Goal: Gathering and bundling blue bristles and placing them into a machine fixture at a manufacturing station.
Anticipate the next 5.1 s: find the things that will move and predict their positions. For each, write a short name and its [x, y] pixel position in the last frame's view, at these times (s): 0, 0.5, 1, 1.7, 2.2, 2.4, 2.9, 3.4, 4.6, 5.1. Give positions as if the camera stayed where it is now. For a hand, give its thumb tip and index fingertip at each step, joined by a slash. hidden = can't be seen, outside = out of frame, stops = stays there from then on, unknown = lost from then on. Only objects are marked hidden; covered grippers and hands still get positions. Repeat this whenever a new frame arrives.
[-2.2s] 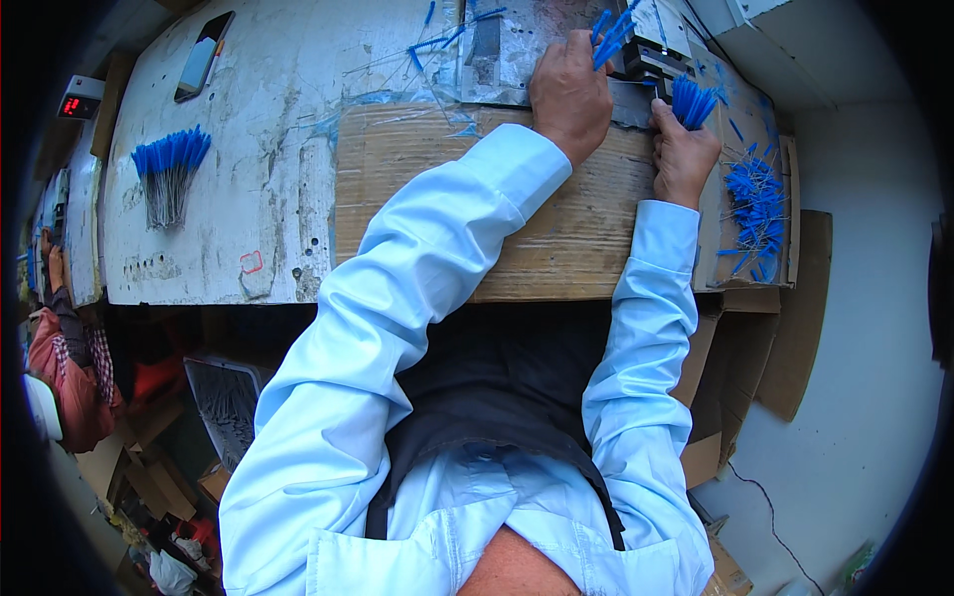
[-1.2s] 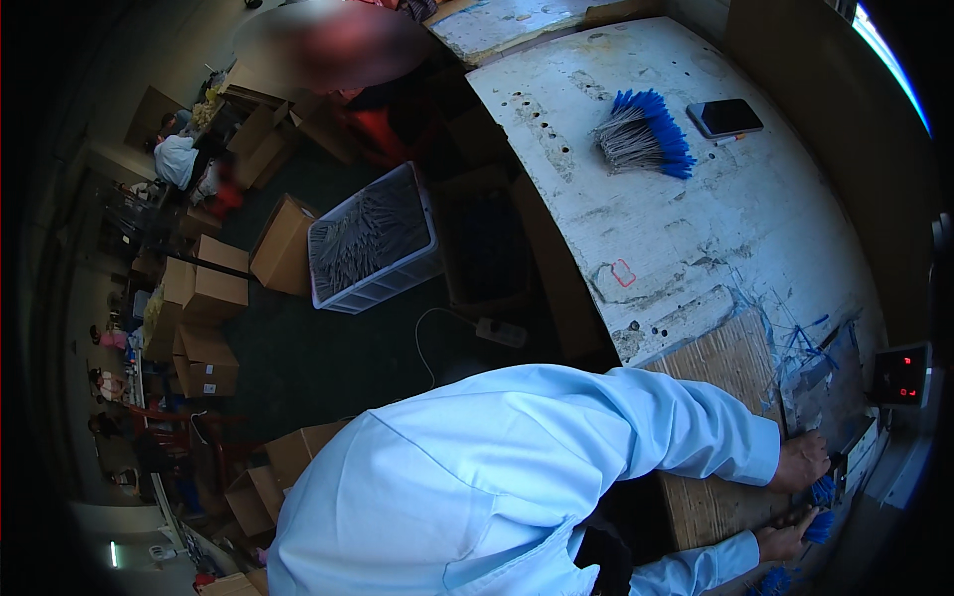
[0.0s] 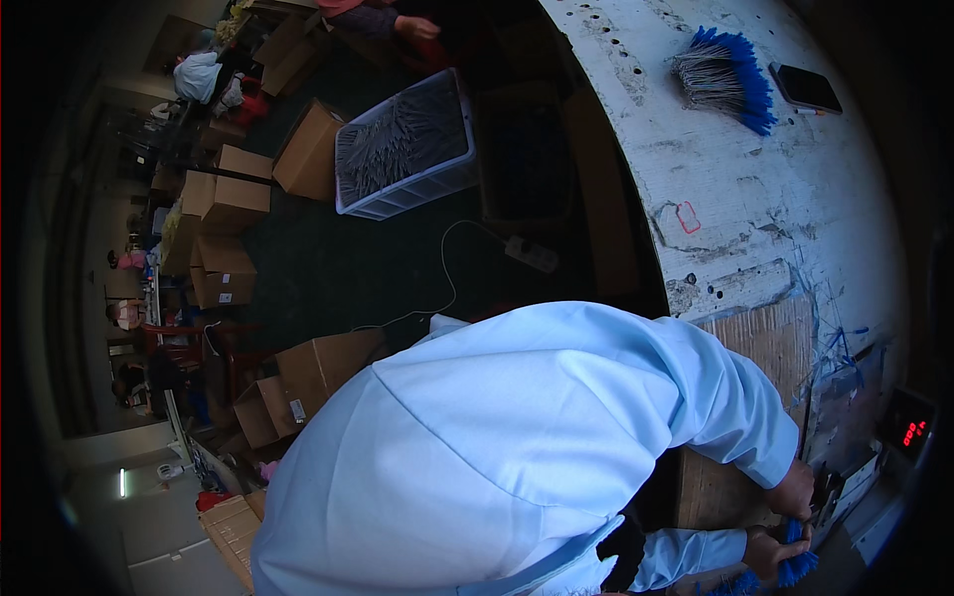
small bunch of blue-tipped brushes: [794, 527] [820, 513] [813, 471] [482, 207] [432, 168] [421, 166] [416, 151] [362, 136] [835, 161] [855, 202]
large bunch of blue-tipped brushes: [794, 566] [789, 565] [813, 522] [797, 340] [748, 283] [741, 264] [738, 272] [728, 263] [849, 328] [844, 332]
thin gray wire brush: hidden hidden hidden hidden hidden hidden hidden [388, 125] [840, 252] [844, 276]
left hand: [784, 517]/[791, 515] [806, 519]/[807, 513] [799, 483]/[803, 471] [482, 210]/[479, 214] [437, 171]/[437, 177] [426, 167]/[426, 174] [425, 151]/[428, 159] [370, 133]/[371, 139] [847, 185]/[840, 200] [867, 211]/[866, 230]
right hand: [803, 554]/[804, 540] [805, 525]/[797, 527] [816, 501]/[809, 496] [781, 324]/[786, 323] [749, 288]/[764, 268] [741, 271]/[757, 248] [738, 280]/[752, 255] [730, 269]/[743, 251] [840, 310]/[830, 313] [832, 315]/[824, 321]

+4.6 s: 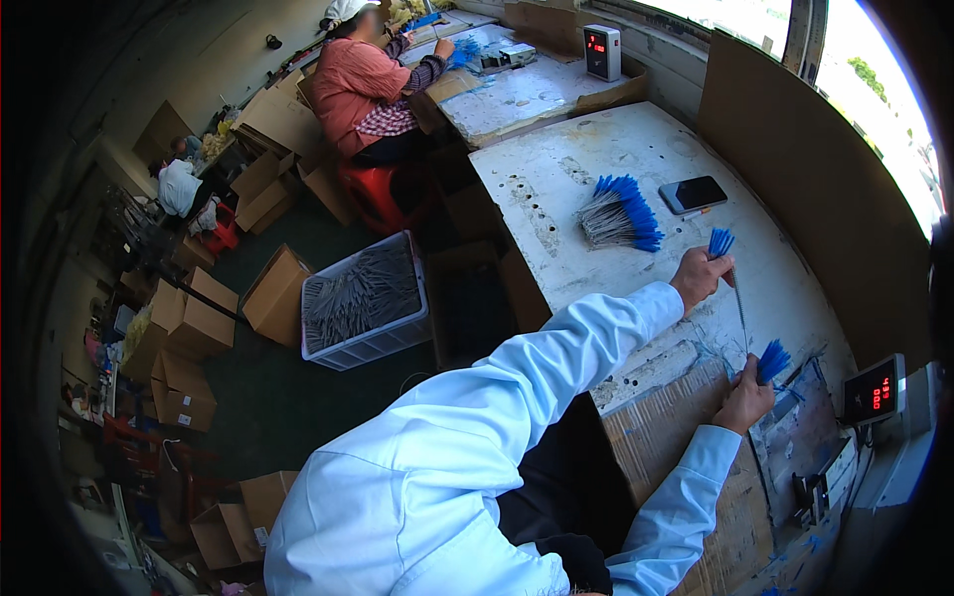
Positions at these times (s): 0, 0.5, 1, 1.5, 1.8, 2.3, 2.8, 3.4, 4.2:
small bunch of blue-tipped brushes: [718, 246] [747, 268] [759, 287] [763, 294] [755, 289] [763, 293] stops
thin gray wire brush: [741, 313] [752, 330] [755, 340] stops
left hand: [733, 260]/[730, 273] [758, 269]/[764, 284] [771, 292]/[776, 305] [779, 307]/[777, 316] [771, 299]/[771, 308] [776, 305]/[776, 314] stops

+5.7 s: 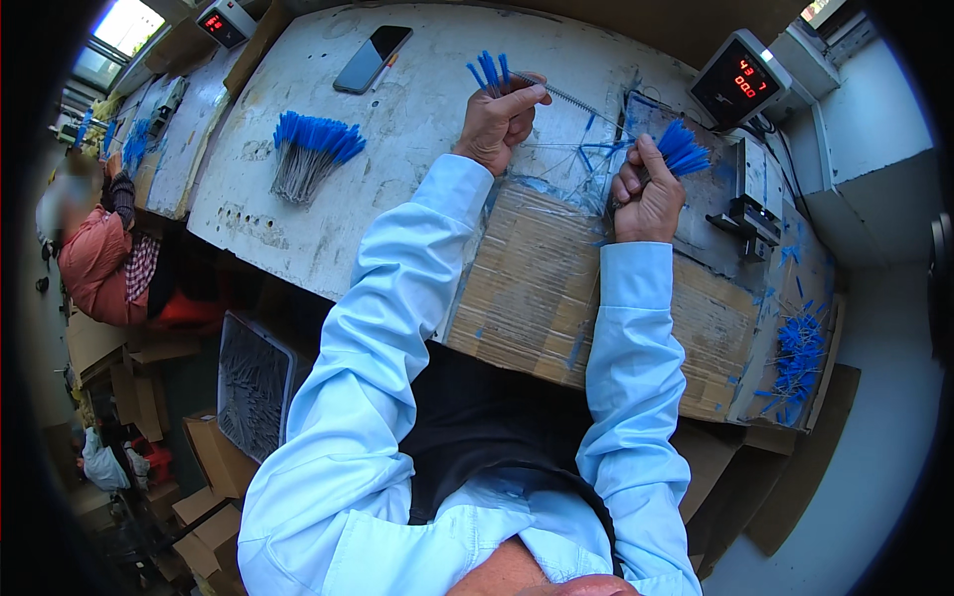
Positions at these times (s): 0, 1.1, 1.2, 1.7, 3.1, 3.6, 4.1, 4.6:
small bunch of blue-tipped brushes: [493, 79] [508, 82] [508, 83] [528, 88] [568, 116] [570, 118] [567, 117] [554, 111]
large bunch of blue-tipped brushes: [675, 153] [660, 137] [650, 135] [642, 134] [649, 138] [651, 138] [652, 141] [642, 167]
thin gray wire brush: [583, 107] [590, 112] [589, 112] [593, 125] [596, 130] [601, 131] [603, 132] [590, 137]
left hand: [538, 90]/[541, 83] [548, 103]/[553, 94] [550, 104]/[555, 95] [569, 118]/[571, 107] [586, 129]/[576, 113] [586, 132]/[573, 112] [577, 126]/[566, 106] [570, 124]/[560, 103]
right hand: [645, 137]/[647, 148] [638, 136]/[652, 129] [630, 137]/[646, 128] [613, 137]/[631, 132] [616, 139]/[628, 134] [626, 140]/[626, 137] [640, 152]/[641, 158] [630, 180]/[637, 192]

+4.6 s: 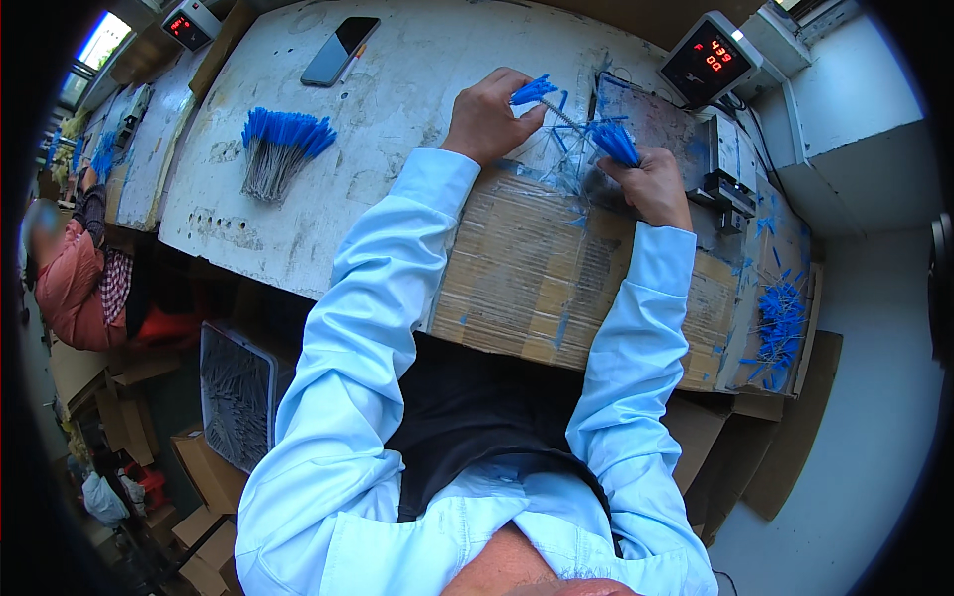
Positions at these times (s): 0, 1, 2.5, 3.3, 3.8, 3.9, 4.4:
small bunch of blue-tipped brushes: [528, 94] [536, 106] [488, 75] [474, 77] [474, 77] [473, 73] [486, 78]
large bunch of blue-tipped brushes: [617, 146] [618, 138] [570, 131] [566, 129] [558, 129] [563, 126] [599, 124]
thin gray wire brush: [565, 118] [572, 132] [530, 123] [524, 131] [521, 130] [518, 118] [554, 87]
left hand: [545, 106]/[534, 85] [555, 125]/[546, 110] [509, 64]/[537, 103] [490, 60]/[515, 108] [490, 61]/[514, 107] [489, 59]/[520, 101] [535, 80]/[542, 90]
right hand: [606, 159]/[613, 171] [596, 154]/[597, 167] [538, 138]/[531, 146] [539, 132]/[525, 148] [528, 136]/[521, 145] [531, 136]/[525, 143] [561, 125]/[556, 126]

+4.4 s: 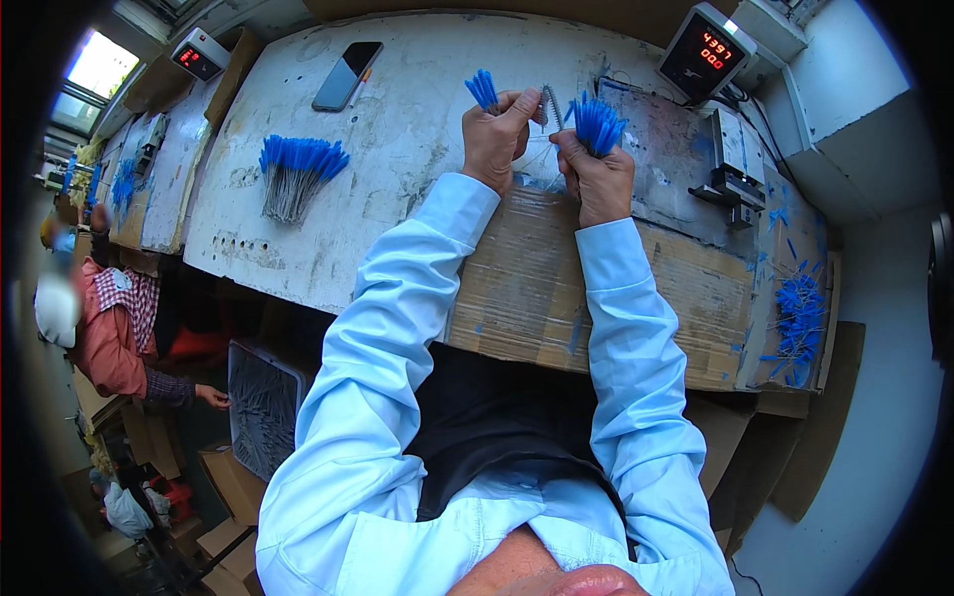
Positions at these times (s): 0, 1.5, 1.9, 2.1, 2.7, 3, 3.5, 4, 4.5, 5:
small bunch of blue-tipped brushes: [484, 94] [503, 93] [506, 92] [506, 94] [506, 93] [507, 96] [508, 96] [509, 97] [500, 96] [497, 94]
left hand: [531, 92]/[539, 101] [552, 104]/[553, 110] [548, 101]/[550, 115] [550, 104]/[551, 112] [550, 103]/[553, 115] [553, 105]/[553, 112] [553, 106]/[554, 113] [544, 100]/[554, 115] [543, 99]/[549, 113] [545, 101]/[550, 107]

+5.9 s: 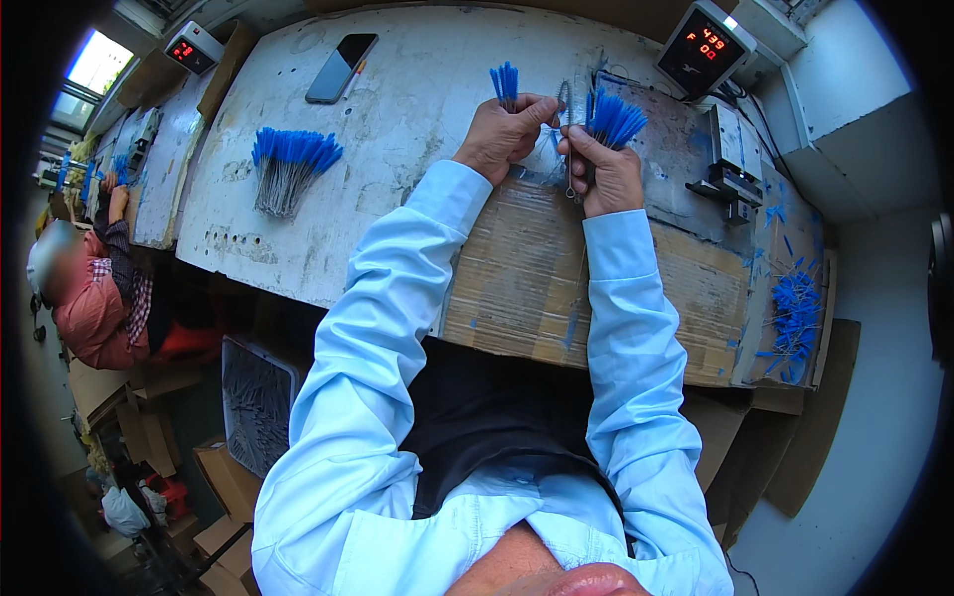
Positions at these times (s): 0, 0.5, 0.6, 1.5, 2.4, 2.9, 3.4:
small bunch of blue-tipped brushes: [507, 88] [514, 91] [514, 90] [517, 87] [421, 88] [392, 149] [292, 380]
large bunch of blue-tipped brushes: [611, 125] [609, 126] [608, 125] [613, 128] [598, 126] [592, 125] [594, 115]
thin gray wire brush: [566, 92] [575, 98] [576, 96] [580, 109] [393, 57] stops
left hand: [553, 102]/[553, 114] [561, 108]/[562, 112] [560, 110]/[563, 112] [564, 105]/[563, 113] [443, 90]/[451, 87] [412, 142]/[425, 135] [291, 376]/[299, 371]

